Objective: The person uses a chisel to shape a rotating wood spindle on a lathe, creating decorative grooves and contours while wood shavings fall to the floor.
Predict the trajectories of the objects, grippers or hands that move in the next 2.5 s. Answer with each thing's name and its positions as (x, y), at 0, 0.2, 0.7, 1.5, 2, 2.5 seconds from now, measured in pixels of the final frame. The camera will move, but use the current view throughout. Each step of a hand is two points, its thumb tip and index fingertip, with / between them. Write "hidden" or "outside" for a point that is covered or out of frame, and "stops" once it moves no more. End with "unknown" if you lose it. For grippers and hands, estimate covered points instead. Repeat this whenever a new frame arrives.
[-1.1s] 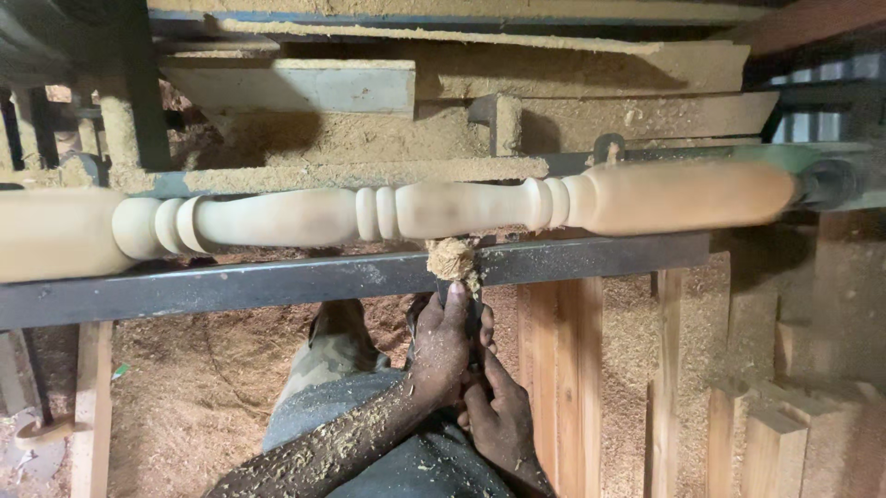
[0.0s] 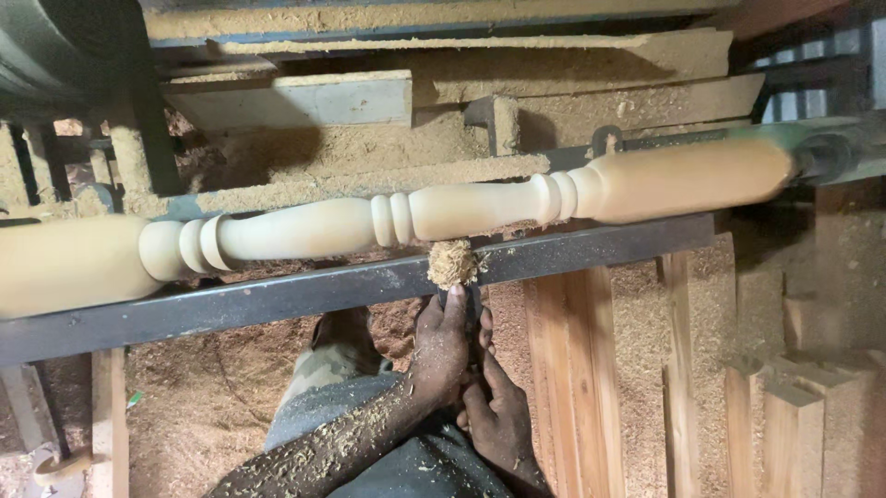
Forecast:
wide flat metal chisel: (464, 314) (458, 313) (449, 311) (453, 342) (531, 336) (185, 456)
left hand: (455, 287)/(473, 308) (452, 287)/(470, 309) (439, 285)/(461, 316) (444, 354)/(455, 365) (283, 431)/(281, 418) outside/(184, 487)
right hand: (468, 383)/(474, 337) (464, 385)/(473, 332) (449, 385)/(458, 336) (439, 406)/(467, 367) (508, 391)/(537, 361) outside/(245, 454)

